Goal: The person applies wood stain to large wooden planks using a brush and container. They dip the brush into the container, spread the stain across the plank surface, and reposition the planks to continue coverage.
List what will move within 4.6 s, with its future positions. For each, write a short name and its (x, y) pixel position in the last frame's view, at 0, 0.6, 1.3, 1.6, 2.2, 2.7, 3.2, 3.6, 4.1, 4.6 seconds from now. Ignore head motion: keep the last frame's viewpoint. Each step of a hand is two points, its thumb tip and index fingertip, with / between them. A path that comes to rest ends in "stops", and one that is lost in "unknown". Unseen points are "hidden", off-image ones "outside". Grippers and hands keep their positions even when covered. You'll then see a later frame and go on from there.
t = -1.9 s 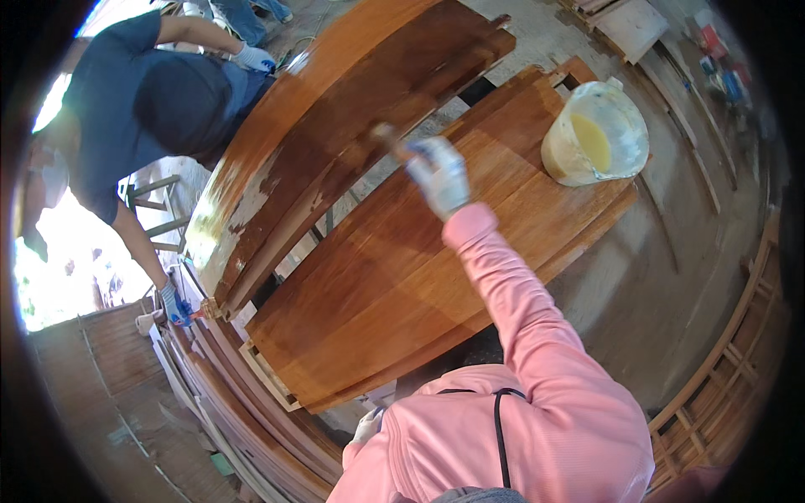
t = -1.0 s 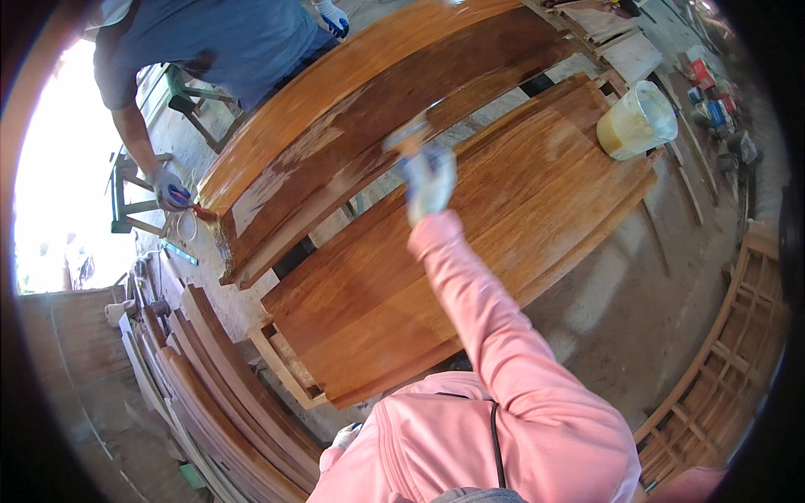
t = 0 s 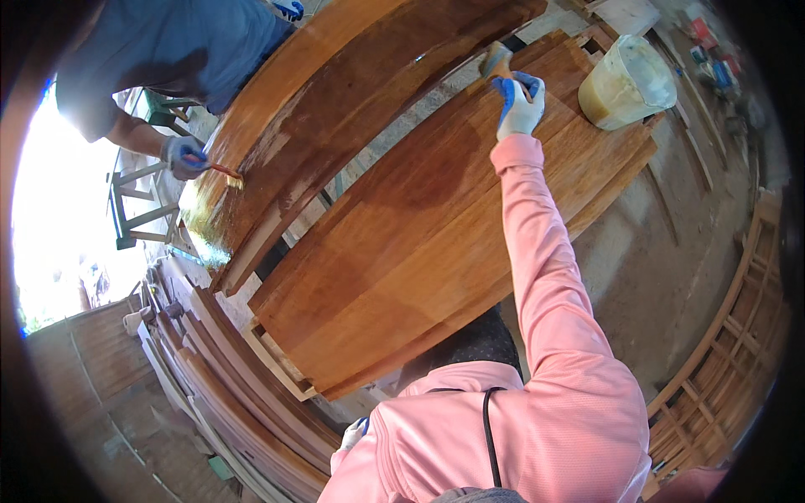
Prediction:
wide paintbrush with orange wooden handle: (498, 65) (415, 100) (295, 203) (277, 225) (266, 229) (219, 299) (215, 297) (217, 271) (227, 299) (223, 299)
left hand: (367, 420)/(369, 417) (392, 433)/(392, 429) (372, 426)/(374, 422) (353, 419)/(358, 415) (361, 421)/(365, 418) (371, 426)/(371, 421) (376, 428)/(377, 423) (383, 427)/(386, 423) (375, 422)/(377, 415) (380, 426)/(384, 422)
right hand: (499, 81)/(505, 75) (425, 114)/(434, 121) (302, 228)/(306, 233) (295, 228)/(300, 233) (280, 240)/(287, 244) (233, 314)/(225, 309) (228, 308)/(224, 304) (230, 276)/(229, 270) (244, 311)/(239, 308) (237, 313)/(236, 310)

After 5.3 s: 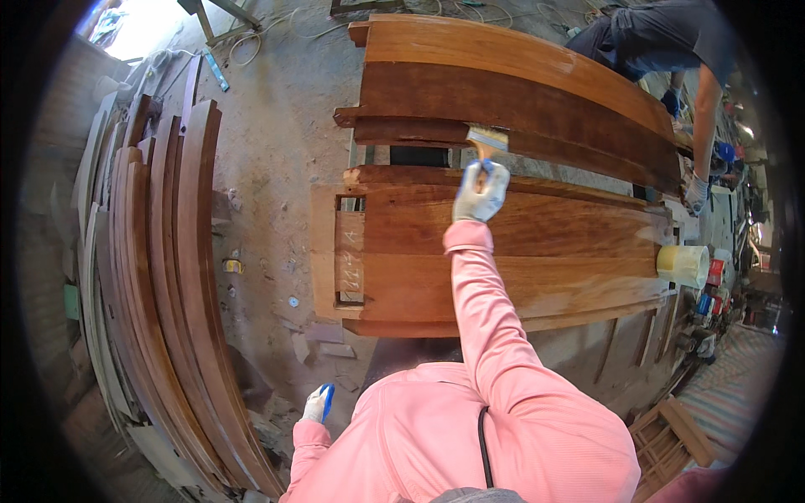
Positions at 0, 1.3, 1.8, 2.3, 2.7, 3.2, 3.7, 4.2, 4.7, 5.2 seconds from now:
wide paintbrush with orange wooden handle: (485, 145) (494, 152) (706, 280) (696, 270) (701, 289) (706, 294) (702, 301) (656, 278) (372, 160) (411, 147)
left hand: (330, 388)/(329, 384) (327, 355)/(329, 351) (365, 347)/(366, 344) (382, 351)/(381, 351) (392, 338)/(391, 342) (384, 351)/(379, 348) (383, 354)/(384, 349) (365, 358)/(362, 354) (321, 397)/(318, 392) (322, 389)/(321, 385)
right hand: (476, 162)/(478, 167) (493, 183)/(496, 178) (708, 287)/(711, 286) (706, 276)/(707, 273) (712, 301)/(711, 299) (717, 307)/(717, 303) (700, 319)/(705, 312) (671, 302)/(672, 301) (379, 201)/(379, 191) (401, 188)/(404, 180)

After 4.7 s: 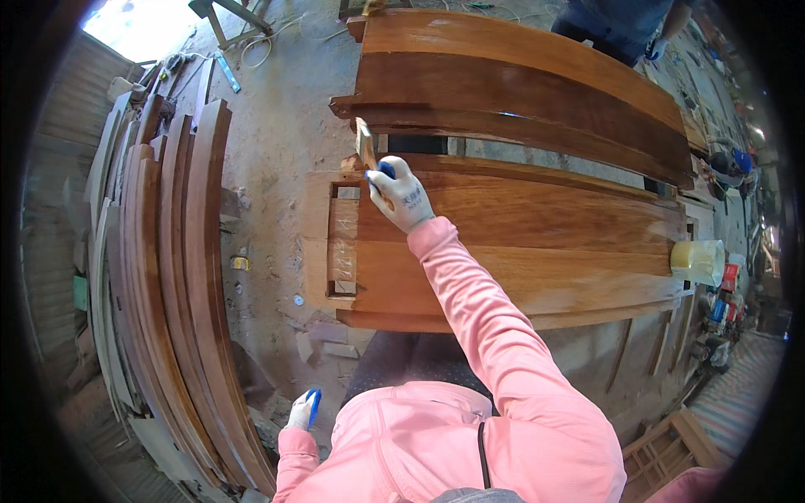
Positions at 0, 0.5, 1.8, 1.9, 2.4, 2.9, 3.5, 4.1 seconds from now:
wide paintbrush with orange wooden handle: (366, 146) (406, 134) (564, 153) (508, 144) (674, 192) (652, 171) (649, 164) (650, 154)
left hand: (317, 395)/(315, 389) (318, 386)/(318, 383) (322, 373)/(322, 369) (325, 366)/(327, 363) (343, 379)/(342, 372) (353, 372)/(354, 366) (356, 364)/(359, 363) (365, 382)/(368, 376)
right hand: (374, 188)/(372, 177) (397, 176)/(399, 166) (547, 183)/(546, 183) (505, 181)/(509, 174) (671, 202)/(674, 198) (651, 191)/(657, 188) (656, 178)/(656, 175) (639, 164)/(640, 154)

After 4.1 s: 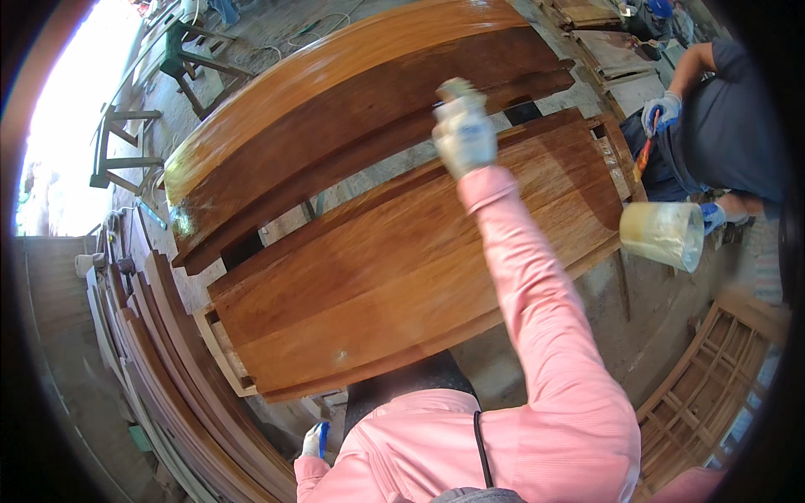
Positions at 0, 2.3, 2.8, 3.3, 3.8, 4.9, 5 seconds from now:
wide paintbrush with orange wooden handle: (457, 94) (526, 280) (355, 369) (576, 237) (522, 258) (600, 337) (600, 334)
left hand: (325, 430)/(328, 425) (301, 447)/(300, 441) (274, 412)/(281, 408) (298, 426)/(303, 423) (348, 440)/(348, 430) (421, 424)/(413, 411) (422, 427)/(414, 412)
right hand: (448, 117)/(443, 105) (510, 293)/(513, 291) (359, 357)/(360, 349) (595, 243)/(595, 242) (489, 273)/(490, 278) (579, 346)/(576, 345) (580, 341)/(577, 341)

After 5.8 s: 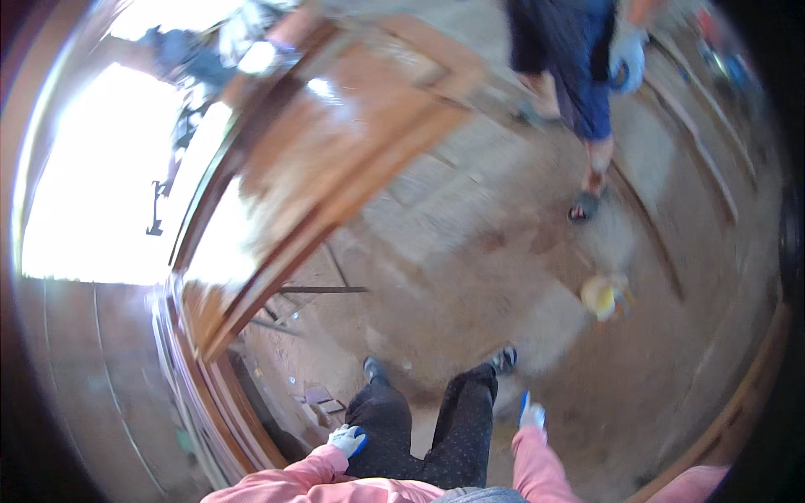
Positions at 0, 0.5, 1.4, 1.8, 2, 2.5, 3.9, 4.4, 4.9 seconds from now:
left hand: (364, 437)/(358, 431) (311, 450)/(315, 449) (233, 406)/(237, 402) (200, 344)/(200, 333) (194, 318)/(186, 299) (201, 340)/(199, 318) (205, 335)/(207, 313) (203, 324)/(202, 300) (202, 318)/(202, 295)
right hand: (526, 396)/(525, 412) (489, 388)/(516, 377) (285, 380)/(297, 372) (284, 391)/(295, 388) (267, 415)/(279, 413) (234, 408)/(245, 408) (221, 392)/(231, 391) (222, 378)/(234, 377) (223, 374)/(233, 372)

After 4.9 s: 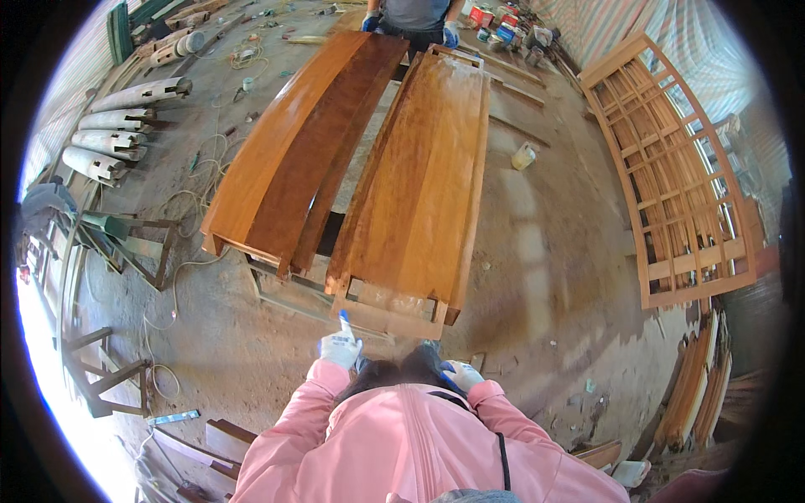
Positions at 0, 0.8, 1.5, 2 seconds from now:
left hand: (360, 343)/(336, 314) (384, 353)/(365, 324) (375, 367)/(362, 344) (369, 376)/(359, 383)
right hand: (442, 373)/(442, 364) (447, 375)/(447, 368) (453, 375)/(453, 370) (496, 371)/(496, 370)

